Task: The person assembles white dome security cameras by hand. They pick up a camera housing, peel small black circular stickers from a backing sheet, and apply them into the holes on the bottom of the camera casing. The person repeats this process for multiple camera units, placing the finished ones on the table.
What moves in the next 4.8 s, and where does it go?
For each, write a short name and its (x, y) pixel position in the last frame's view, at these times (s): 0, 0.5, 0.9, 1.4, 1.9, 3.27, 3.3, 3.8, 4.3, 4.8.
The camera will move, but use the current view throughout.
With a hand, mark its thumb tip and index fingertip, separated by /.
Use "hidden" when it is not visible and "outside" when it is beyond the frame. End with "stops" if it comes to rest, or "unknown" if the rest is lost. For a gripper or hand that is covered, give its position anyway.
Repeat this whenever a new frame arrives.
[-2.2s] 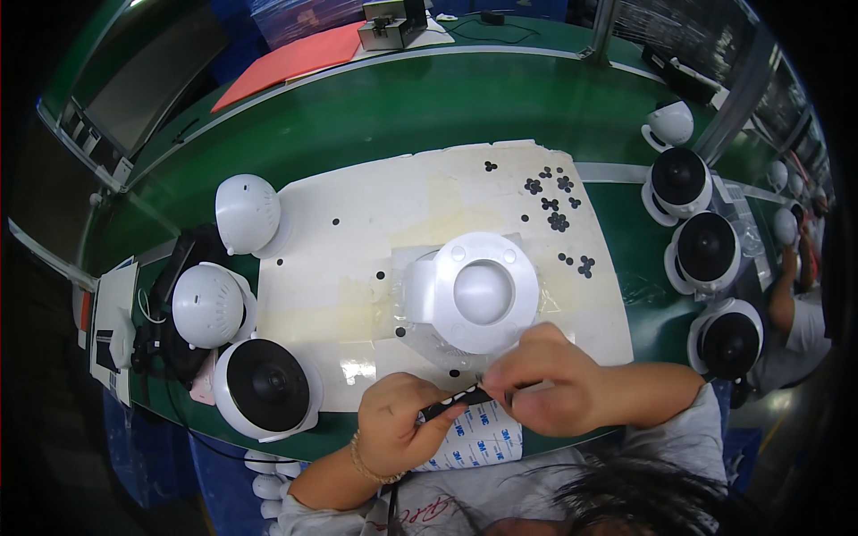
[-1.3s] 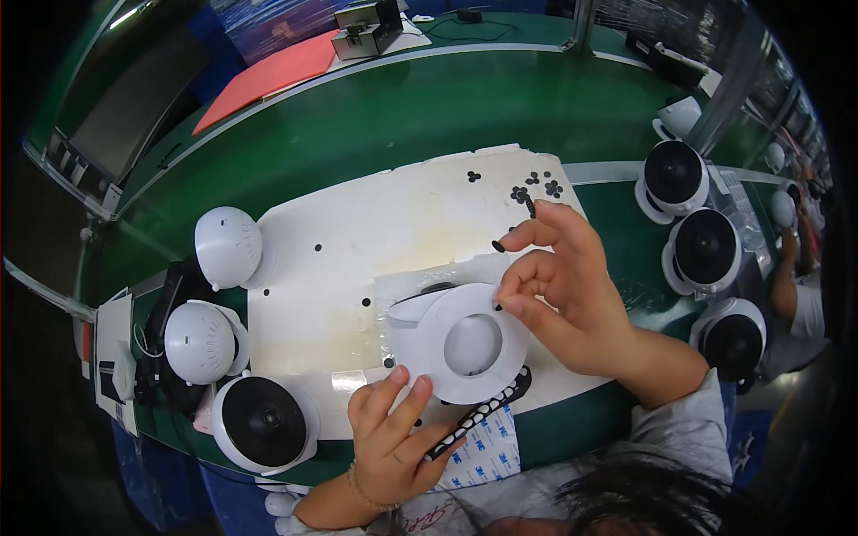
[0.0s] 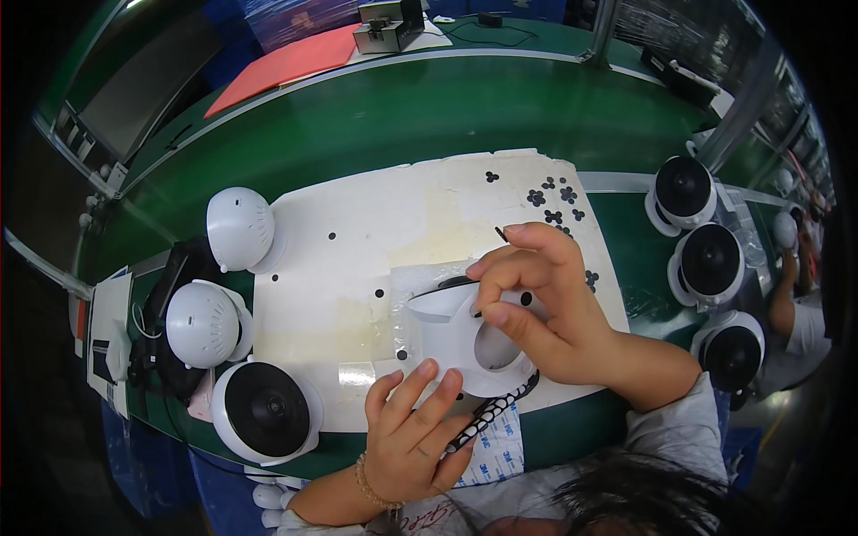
white dome camera: (472, 332) (474, 333) (472, 331) (474, 331) (476, 332) (482, 328) (482, 327) (508, 149) (593, 117) (593, 117)
white dome camera: (682, 194) (682, 194) (682, 194) (682, 194) (682, 194) (682, 194) (682, 194) (682, 194) (682, 194) (618, 211)
left hand: (465, 439)/(460, 420) (466, 438)/(461, 419) (465, 431)/(461, 408) (465, 427)/(462, 411) (471, 423)/(465, 407) (459, 418)/(452, 406) (460, 418)/(453, 406) (468, 426)/(462, 412) (481, 440)/(478, 413) (478, 441)/(494, 415)
right hand: (491, 316)/(506, 228) (493, 315)/(509, 232) (509, 331)/(490, 312) (496, 386)/(496, 379) (508, 411)/(503, 382) (541, 363)/(552, 338) (543, 357)/(556, 322) (540, 163)/(538, 156) (602, 215)/(629, 195) (646, 208)/(644, 179)

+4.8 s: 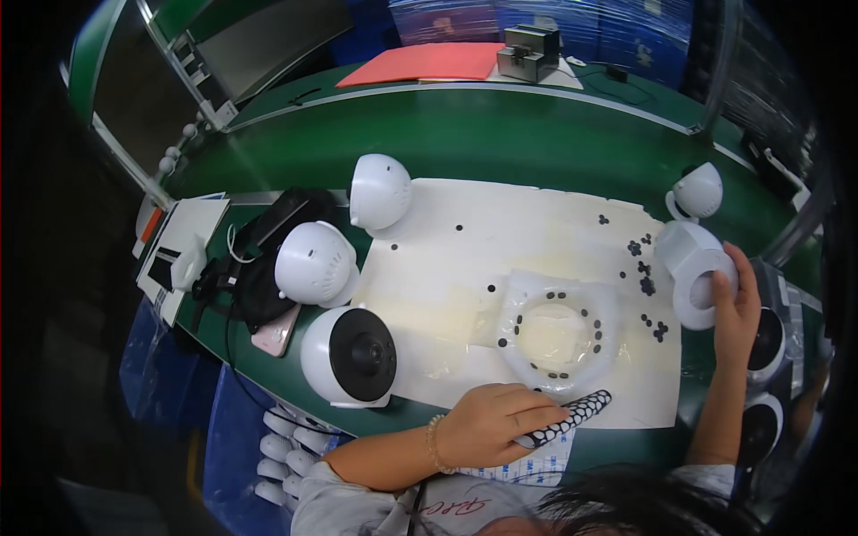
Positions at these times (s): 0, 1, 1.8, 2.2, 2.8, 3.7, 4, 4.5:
white dome camera: (697, 272) (584, 320) (584, 320) (584, 320) (584, 320) (579, 332) stops
black sticker backing strip: (566, 418) (549, 404) (538, 404) (556, 400) (573, 399) (559, 409) stops
left hand: (539, 436)/(565, 413) (536, 415)/(541, 390) (533, 413)/(519, 399) (530, 410)/(516, 397) (535, 420)/(541, 402) (527, 423)/(535, 408) (530, 429)/(539, 405) (533, 431)/(541, 406)
right hand: (719, 275)/(722, 251) (576, 422)/(582, 384) (591, 418)/(589, 405) (609, 407)/(613, 384) (581, 440)/(572, 410) (626, 325)/(641, 268) (634, 322)/(659, 264) (590, 330)/(608, 274)

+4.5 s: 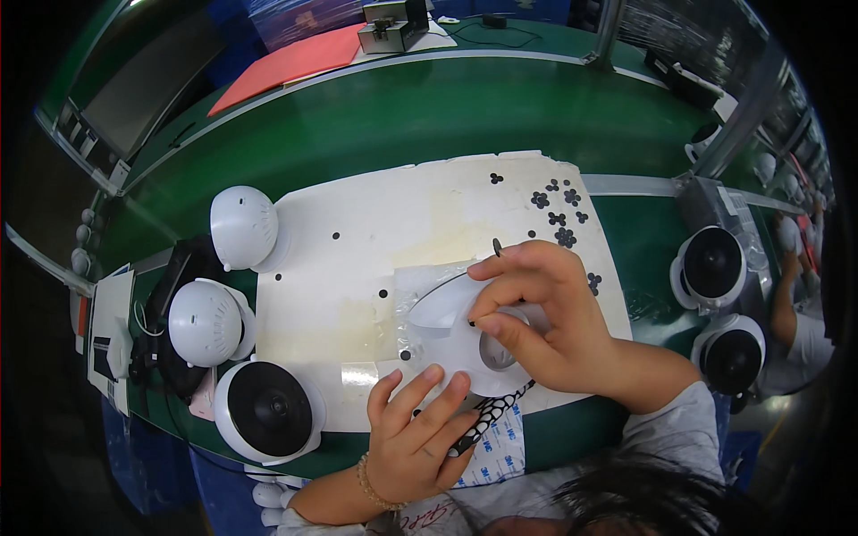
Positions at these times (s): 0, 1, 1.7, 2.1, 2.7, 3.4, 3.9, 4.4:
white dome camera: (472, 331) (476, 325) (483, 323) (484, 325) (485, 327) (483, 326) (578, 112) (607, 121)
black sticker backing strip: (489, 414) (486, 413) (492, 407) (495, 403) (489, 405) (489, 403) (506, 403) (496, 425)
left hand: (468, 441)/(467, 415) (464, 430)/(470, 408) (461, 424)/(471, 398) (456, 430)/(469, 405) (458, 429)/(464, 406) (457, 428)/(465, 403) (468, 436)/(490, 405) (463, 442)/(489, 413)
right hand: (490, 328)/(490, 262) (504, 382)/(507, 375) (487, 440)/(477, 432) (554, 371)/(555, 361) (543, 361)/(543, 356) (540, 362)/(529, 325) (566, 156)/(555, 138) (287, 284)/(275, 263)

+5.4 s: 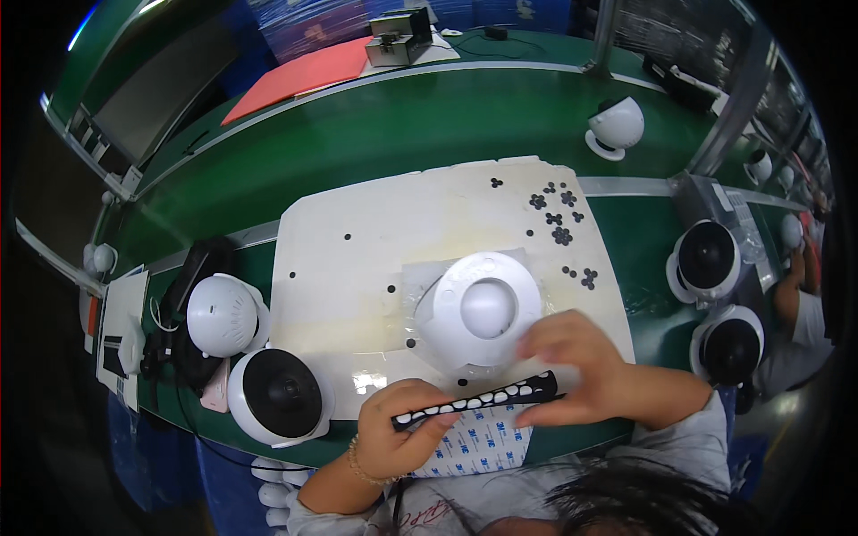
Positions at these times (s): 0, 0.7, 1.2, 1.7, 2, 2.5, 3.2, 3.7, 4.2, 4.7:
left hand: (451, 415)/(449, 397) (447, 408)/(437, 399) (437, 419)/(444, 404) (435, 419)/(446, 400) (440, 412)/(455, 393) (441, 419)/(465, 396) (440, 416)/(464, 394) stops
right hand: (526, 394)/(534, 348) (540, 402)/(535, 388) (548, 398)/(540, 321) (542, 412)/(521, 402) (549, 379)/(547, 349) (521, 275)/(508, 184) (527, 281)/(533, 211) (481, 314)/(472, 231) (502, 344)/(473, 305) (519, 337)/(512, 306)

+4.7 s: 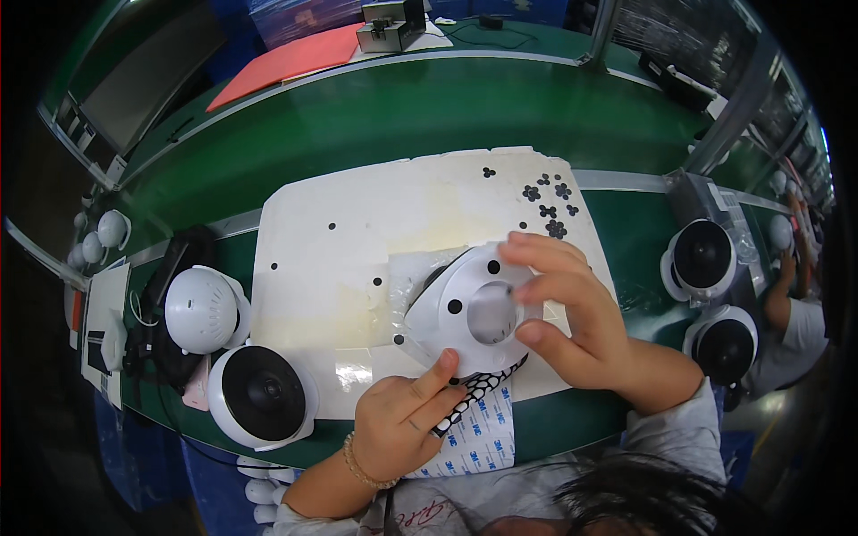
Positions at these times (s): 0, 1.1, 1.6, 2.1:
right hand: (516, 338)/(509, 306) (485, 305)/(464, 247) (482, 311)/(462, 242) (476, 314)/(466, 234)

